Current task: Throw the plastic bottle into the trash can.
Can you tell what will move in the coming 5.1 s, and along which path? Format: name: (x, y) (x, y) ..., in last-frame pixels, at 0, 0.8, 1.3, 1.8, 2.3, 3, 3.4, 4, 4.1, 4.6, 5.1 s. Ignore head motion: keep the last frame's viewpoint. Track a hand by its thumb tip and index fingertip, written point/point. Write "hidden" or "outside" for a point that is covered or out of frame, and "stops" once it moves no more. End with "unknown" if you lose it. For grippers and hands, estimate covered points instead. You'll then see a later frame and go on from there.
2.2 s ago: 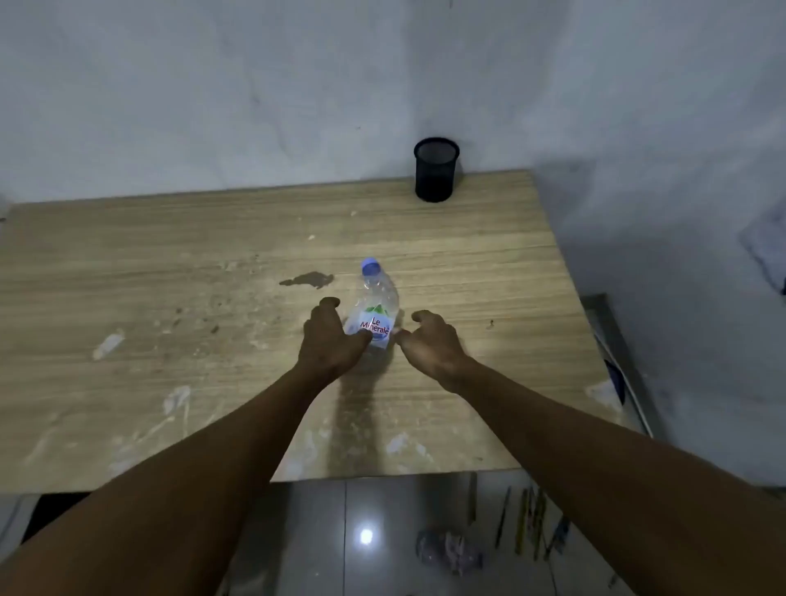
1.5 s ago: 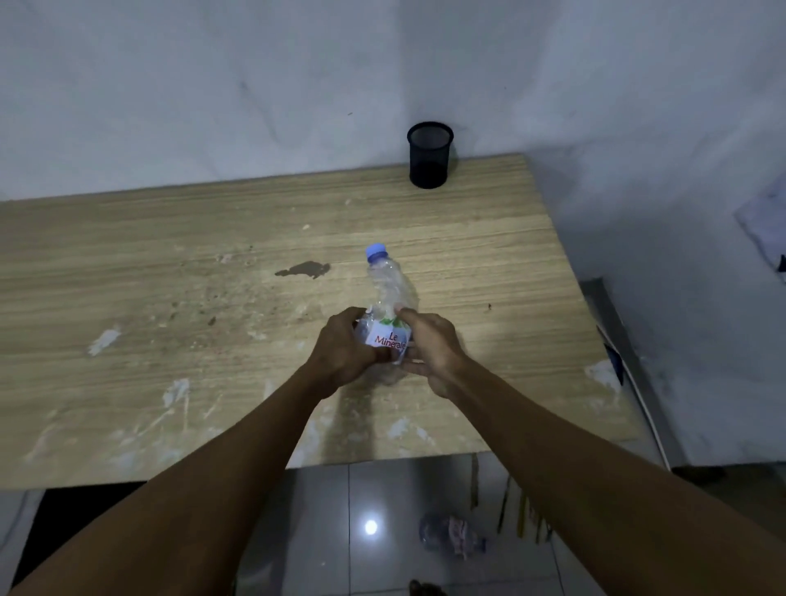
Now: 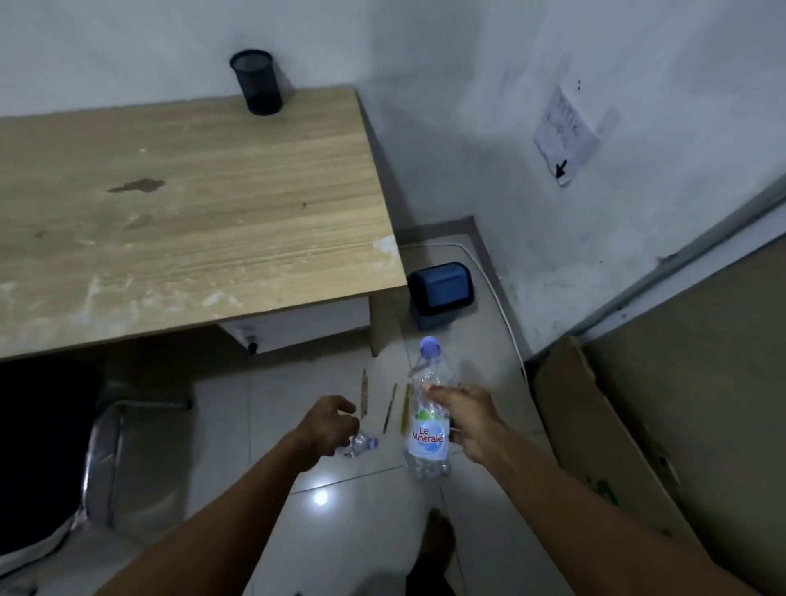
Le Minerale plastic bottle: (429, 412) (491, 328) (483, 321) (463, 301) (463, 298) (461, 297) (455, 296) (449, 302) (448, 302) hidden hidden
blue trash can swing lid: (442, 285) (442, 285) (442, 285) (442, 285) (438, 286) (438, 266) (439, 264) (438, 260) (438, 261) (442, 277) (447, 269)
left hand: (353, 425)/(353, 410) (448, 344)/(449, 341) (439, 332)/(427, 325) (434, 305)/(417, 287) (435, 303)/(416, 278) (427, 295)/(422, 273) (427, 294)/(422, 273) (429, 294)/(424, 272) (429, 294)/(423, 272) (435, 297)/(423, 273) (418, 331)/(411, 309)
right hand: (421, 393)/(426, 394) (491, 319)/(497, 318) (477, 323)/(490, 309) (461, 304)/(472, 290) (462, 301)/(474, 290) (452, 292)/(458, 294) (448, 295)/(455, 298) (457, 295)/(457, 295) (455, 297)/(457, 296) (456, 313)/(463, 299) (429, 342)/(429, 339)

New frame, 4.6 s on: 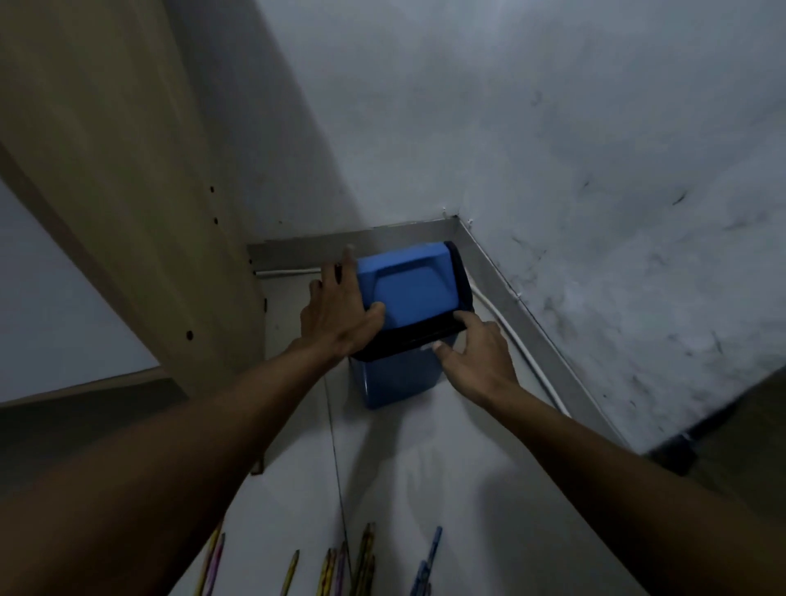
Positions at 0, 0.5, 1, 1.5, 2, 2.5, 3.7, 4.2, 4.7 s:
crumpled plastic bottle with red and white label: outside outside outside outside outside (295, 509) (392, 238) (419, 299) (429, 310)
blue trash can swing lid: (407, 286) (415, 272) (415, 272) (415, 272) (415, 272) (415, 272) (415, 272) (393, 248) (396, 245)
left hand: (381, 304)/(349, 246) (326, 385)/(307, 323) outside/(122, 546) outside outside (252, 577)/(256, 540) (400, 266)/(377, 256) (388, 307)/(382, 304) (401, 319)/(393, 301)
right hand: (436, 342)/(452, 310) (362, 422)/(366, 414) outside outside outside (322, 542)/(319, 491) (456, 298)/(457, 268) (456, 311)/(466, 280) (453, 312)/(465, 286)

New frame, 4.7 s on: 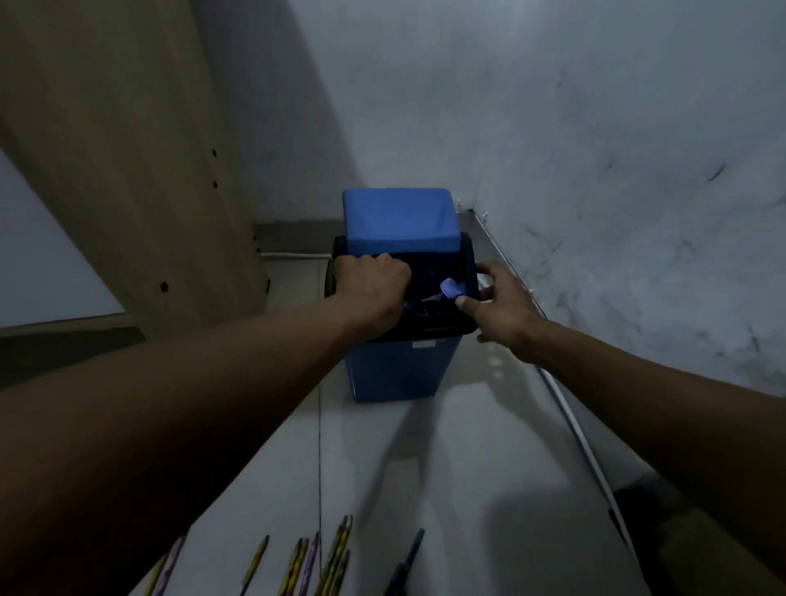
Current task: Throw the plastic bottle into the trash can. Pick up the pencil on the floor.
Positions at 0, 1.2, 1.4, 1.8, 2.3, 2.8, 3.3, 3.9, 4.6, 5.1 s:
blue trash can swing lid: (400, 225) (402, 227) (417, 272) stops
bunch of mostly yellow pencils: (166, 565) (166, 565) (166, 565) (166, 565) (166, 565) (162, 567) (180, 564) (164, 550) (219, 557) (238, 584)
left hand: (395, 297)/(389, 277) (392, 298)/(392, 262) (388, 286)/(387, 235) (387, 296)/(380, 239) (266, 445)/(266, 449) (145, 558)/(134, 581) (183, 566)/(172, 576) (181, 547)/(156, 562) (213, 568)/(228, 557) (239, 574)/(224, 578)
right hand: (453, 294)/(468, 269) (448, 300)/(443, 289) (457, 303)/(461, 282) (456, 315)/(458, 279) (385, 452)/(379, 443) (261, 584)/(256, 569) outside (260, 565)/(251, 569) (329, 549)/(320, 551) (347, 577)/(340, 582)

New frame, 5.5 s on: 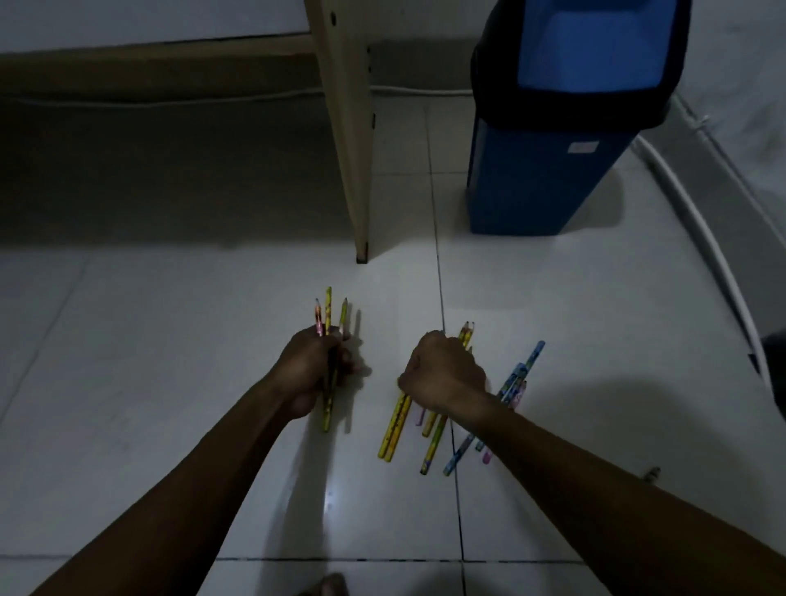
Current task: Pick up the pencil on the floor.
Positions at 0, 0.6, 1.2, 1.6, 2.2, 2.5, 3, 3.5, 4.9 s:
bunch of mostly yellow pencils: (329, 358) (336, 380) (341, 376) (346, 378) (370, 386) (353, 377) (364, 377) (434, 342) (418, 357)
bunch of blue, pink and yellow pencils: (504, 399) (504, 399) (504, 399) (504, 399) (504, 399) (428, 376) (439, 355) (538, 360) (540, 358)
left hand: (338, 333)/(352, 338) (352, 352)/(354, 359) (345, 345)/(354, 356) (359, 347)/(356, 357) (396, 354)/(396, 376) (361, 340)/(367, 355) (387, 349)/(379, 357) (469, 340)/(442, 344) (434, 336)/(444, 336)
right hand: (403, 380)/(410, 371) (389, 371)/(405, 384) (407, 382)/(429, 378) (419, 386)/(433, 361) (371, 381)/(383, 396) (426, 357)/(446, 350) (443, 342)/(441, 360) (532, 343)/(539, 343) (549, 317)/(550, 326)

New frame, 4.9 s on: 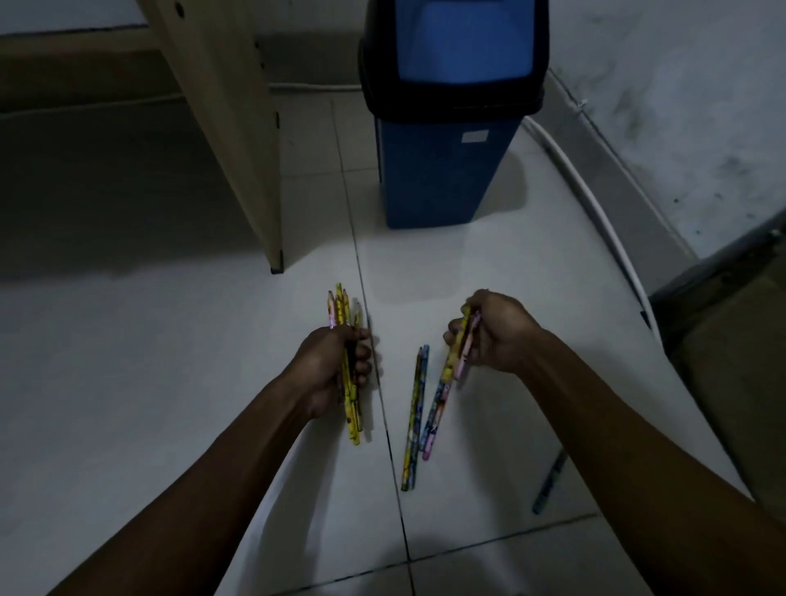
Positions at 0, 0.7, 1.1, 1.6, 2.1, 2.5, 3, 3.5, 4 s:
bunch of mostly yellow pencils: (346, 362) (428, 358) (417, 356) (361, 368) (353, 380) (371, 378) stops
bunch of blue, pink and yellow pencils: (463, 345) (606, 426) (595, 440) (517, 415) (499, 412) (505, 414) (504, 414) (496, 395) (480, 381)
left hand: (357, 339)/(367, 338) (463, 346)/(454, 354) (448, 339)/(442, 350) (392, 347)/(388, 357) (382, 357)/(376, 367) (402, 356)/(397, 367) (399, 355)/(393, 365) (398, 352)/(398, 362) (404, 364)/(391, 370)
right hand: (466, 305)/(466, 313) (555, 419)/(598, 434) (548, 446)/(587, 449) (496, 369)/(494, 380) (435, 409)/(463, 408) (445, 403)/(476, 403) (472, 380)/(482, 393) (479, 355)/(485, 360) (446, 367)/(470, 359)

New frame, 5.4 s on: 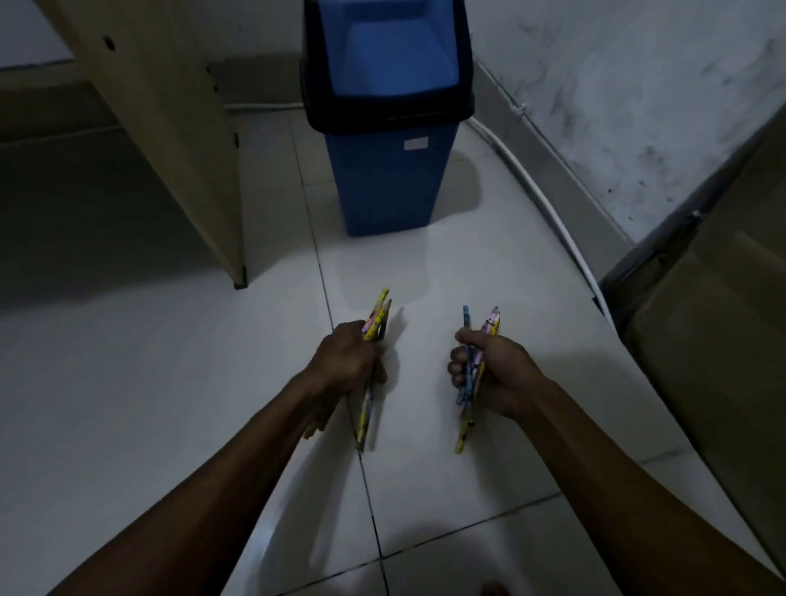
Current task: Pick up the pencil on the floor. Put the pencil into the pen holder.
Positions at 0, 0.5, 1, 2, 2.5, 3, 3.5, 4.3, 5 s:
bunch of mostly yellow pencils: (364, 362) (354, 335) (370, 154) hidden hidden hidden hidden hidden hidden
bunch of blue, pink and yellow pencils: (474, 375) (455, 351) (467, 181) hidden hidden hidden hidden hidden hidden
left hand: (381, 349)/(379, 357) (376, 301)/(376, 304) (427, 79)/(393, 115) unknown
right hand: (456, 336)/(462, 343) (424, 297)/(447, 316) (440, 99)/(469, 129) unknown

